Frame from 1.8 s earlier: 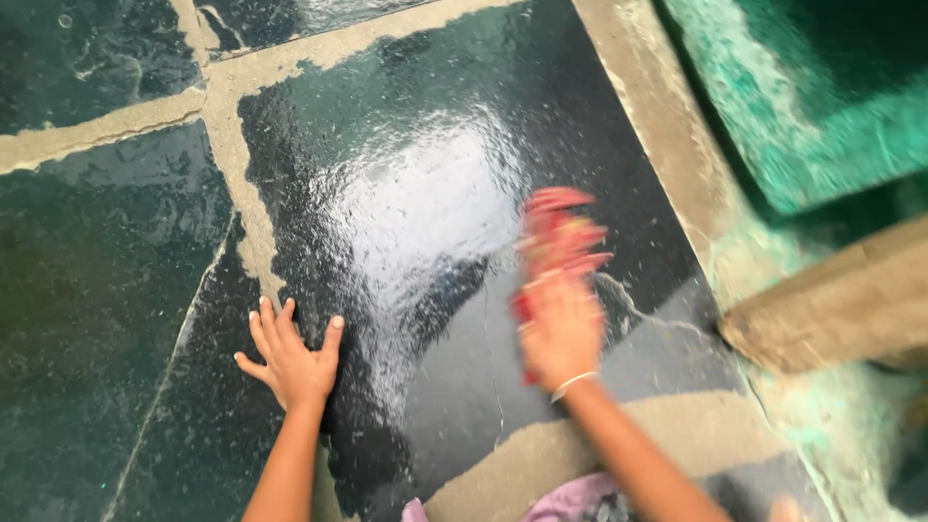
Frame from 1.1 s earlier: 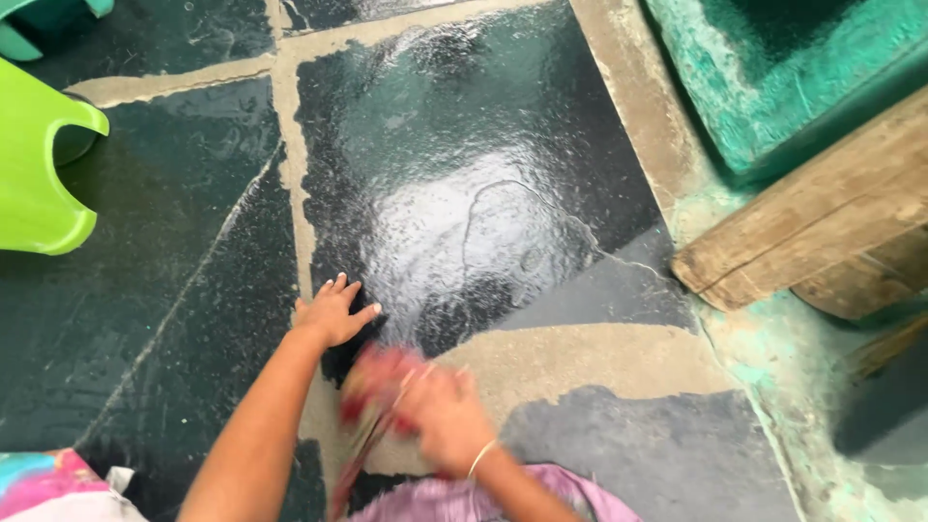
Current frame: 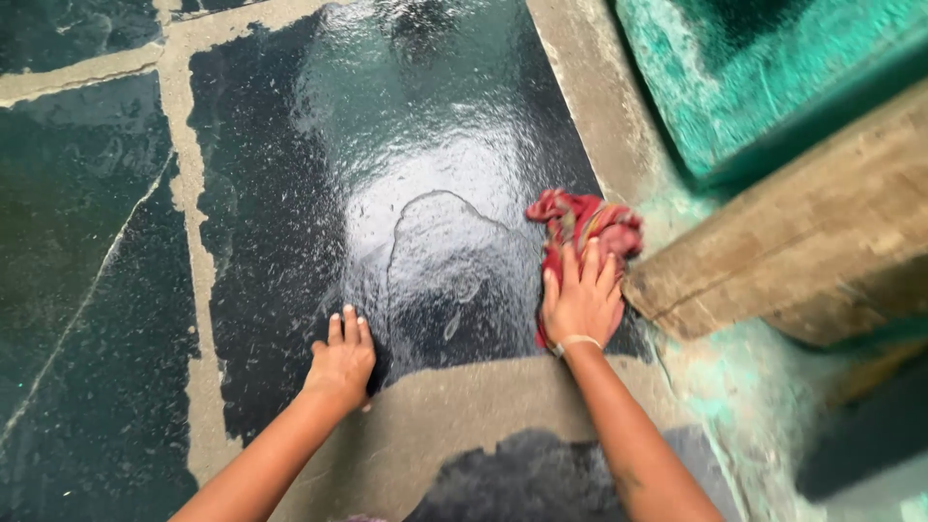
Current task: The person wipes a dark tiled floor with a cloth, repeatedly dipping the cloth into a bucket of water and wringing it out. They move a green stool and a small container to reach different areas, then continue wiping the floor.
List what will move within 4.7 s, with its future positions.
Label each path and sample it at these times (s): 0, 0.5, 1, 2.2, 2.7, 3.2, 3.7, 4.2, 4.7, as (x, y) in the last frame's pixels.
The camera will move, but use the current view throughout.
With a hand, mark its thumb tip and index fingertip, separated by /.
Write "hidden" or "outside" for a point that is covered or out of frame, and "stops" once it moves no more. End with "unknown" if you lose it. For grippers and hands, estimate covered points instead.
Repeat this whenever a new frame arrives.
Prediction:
red and yellow patterned cloth: (586, 236) (608, 145) (597, 104) (498, 348) outside outside hidden outside outside
left hand: (365, 409)/(358, 318) (362, 412)/(358, 325) (363, 402)/(359, 317) outside outside outside outside outside outside
right hand: (547, 276)/(569, 247) (603, 138)/(640, 125) (565, 127)/(577, 106) (500, 388)/(485, 358) outside outside unknown

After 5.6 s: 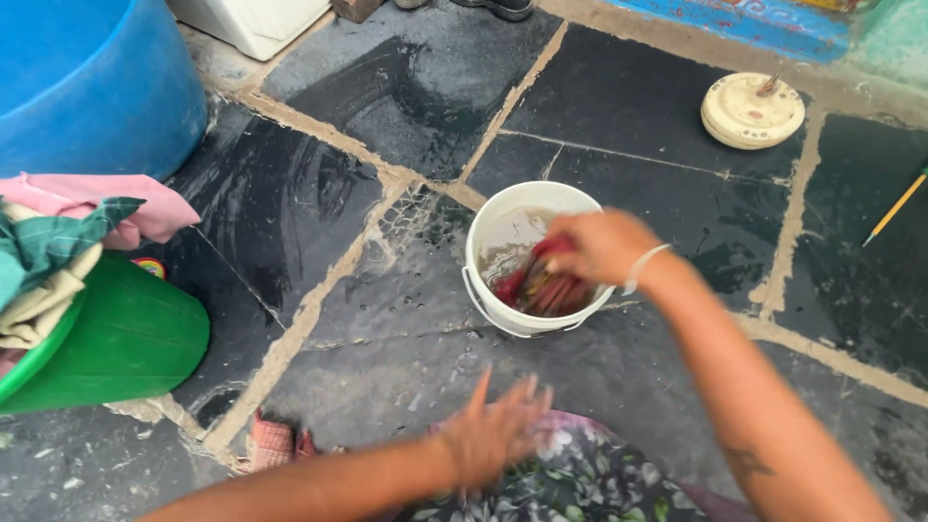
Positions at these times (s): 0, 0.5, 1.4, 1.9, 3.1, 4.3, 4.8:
red and yellow patterned cloth: (545, 278) (548, 214) (507, 296) (493, 229) (506, 300) (505, 307) (492, 301)
left hand: (493, 455)/(538, 417) (445, 303)/(432, 299) (450, 276)/(441, 232) (466, 288)/(474, 241) (482, 313)/(487, 309) (483, 326)/(502, 298) (481, 314)/(490, 306)
right hand: (552, 266)/(552, 246) (554, 172)/(591, 151) (506, 297)/(525, 280) (472, 218)/(479, 192) (515, 302)/(513, 299) (547, 243)/(543, 224) (504, 288)/(498, 238)

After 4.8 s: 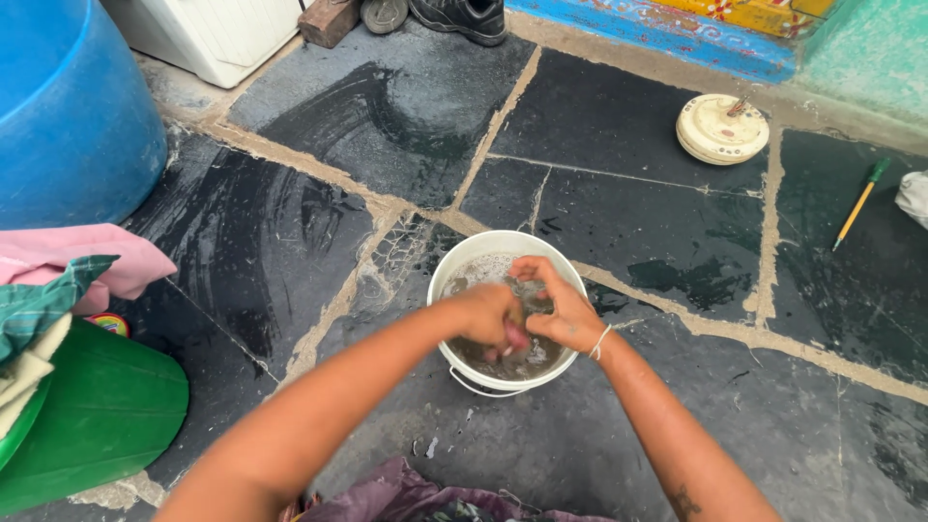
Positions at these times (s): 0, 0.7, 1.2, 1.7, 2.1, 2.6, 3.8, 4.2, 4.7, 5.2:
red and yellow patterned cloth: (513, 334) (566, 211) (519, 296) (518, 249) (505, 334) (528, 276) (556, 252) (495, 258) (536, 274) (521, 301)
left hand: (505, 349)/(511, 339) (593, 162)/(610, 125) (466, 312)/(465, 290) (450, 295)/(467, 240) (461, 309)/(476, 253) (546, 331)/(566, 258) (566, 245)/(567, 206) (449, 230)/(453, 195) (512, 223)/(536, 251) (531, 332)/(531, 311)
right hand: (530, 321)/(518, 269) (510, 332)/(508, 315) (559, 259)/(553, 232) (567, 199)/(566, 181) (520, 345)/(505, 333) (545, 274)/(535, 259) (513, 303)/(518, 260) (513, 302)/(516, 266) (582, 265)/(576, 207) (535, 251)/(553, 239)

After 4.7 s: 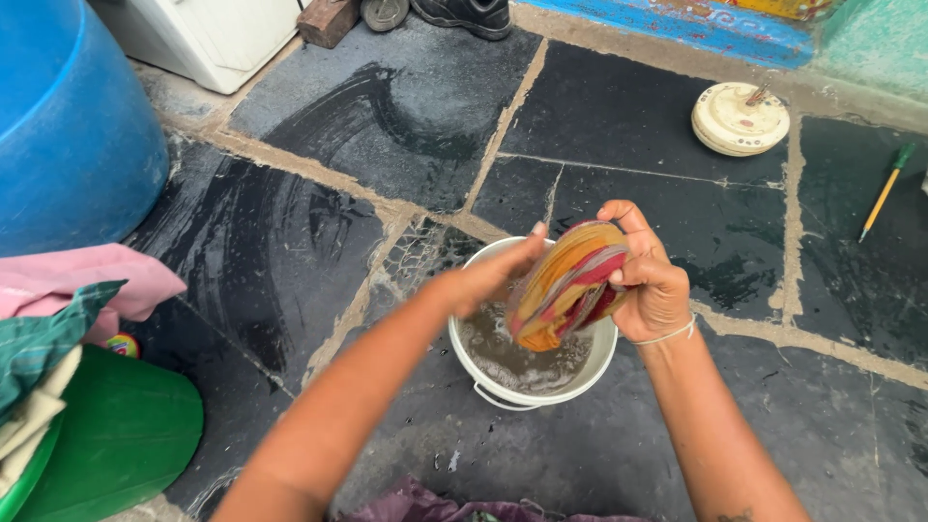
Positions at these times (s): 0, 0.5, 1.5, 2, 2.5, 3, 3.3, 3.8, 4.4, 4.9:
red and yellow patterned cloth: (563, 284) (545, 310) (587, 280) (573, 301) (560, 296) (540, 304) (596, 273) (645, 372) (449, 423) (465, 352)
small white plastic bucket: (532, 322) (532, 322) (532, 322) (532, 322) (532, 322) (532, 322) (532, 322) (538, 311) (344, 328) (254, 318)
left hand: (535, 231)/(558, 257) (559, 344)/(554, 319) (565, 299)/(596, 309) (581, 340)/(595, 331) (586, 336)/(576, 328) (570, 345)/(567, 336) (592, 306)/(587, 280) (461, 304)/(463, 285) (267, 304)/(274, 295) (188, 264)/(196, 248)
right hand: (615, 276)/(606, 215) (559, 259)/(576, 245) (657, 228)/(586, 210) (591, 231)/(575, 234) (540, 237)/(543, 250) (534, 252)/(536, 256) (611, 230)/(633, 207) (625, 333)/(608, 309) (428, 390)/(416, 348) (476, 341)/(457, 306)

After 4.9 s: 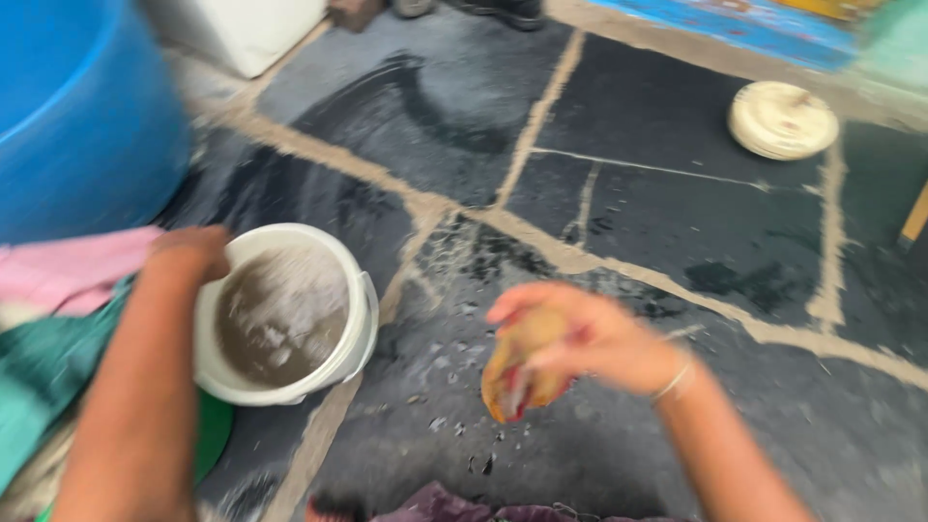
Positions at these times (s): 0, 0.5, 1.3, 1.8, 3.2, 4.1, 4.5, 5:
red and yellow patterned cloth: (525, 362) (564, 296) (559, 297) (571, 295) outside outside outside outside
small white plastic bucket: (283, 315) (307, 324) stops
left hand: (218, 258)/(224, 241) (532, 297)/(527, 267) (739, 424)/(741, 410) (710, 387)/(703, 372) outside outside outside/(908, 428) outside
right hand: (539, 352)/(514, 313) (589, 321)/(596, 313) (598, 404)/(610, 393) (619, 395)/(620, 401) outside outside outside outside

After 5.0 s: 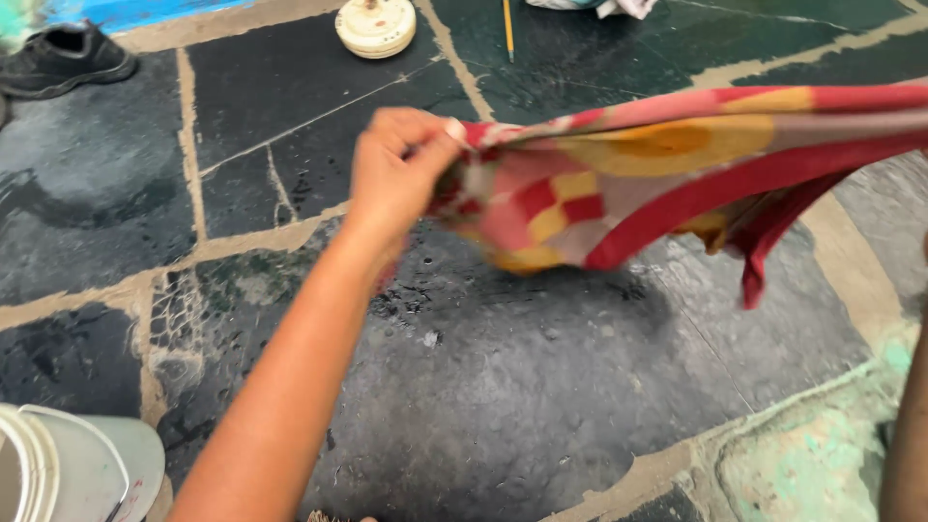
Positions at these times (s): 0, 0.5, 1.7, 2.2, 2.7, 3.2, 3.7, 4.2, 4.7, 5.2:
red and yellow patterned cloth: (652, 174) (596, 301) (657, 158) (447, 108) (276, 214) (484, 117) (736, 222) (544, 154) (354, 319) (478, 225)
left hand: (463, 138)/(461, 145) (481, 281)/(479, 259) (453, 209)/(431, 199) (455, 207)/(433, 194) (453, 203)/(432, 184) (453, 202)/(430, 181) (454, 199)/(431, 182) (448, 199)/(429, 184) (318, 237)/(288, 220) (440, 281)/(415, 251)
right hand: (720, 191)/(717, 175) (622, 305)/(636, 292) (648, 129)/(682, 123) (408, 112)/(415, 94) (258, 235)/(236, 216) (476, 126)/(482, 112) (713, 220)/(721, 212) (515, 175)/(526, 152) (329, 371)/(317, 340) (477, 238)/(481, 227)

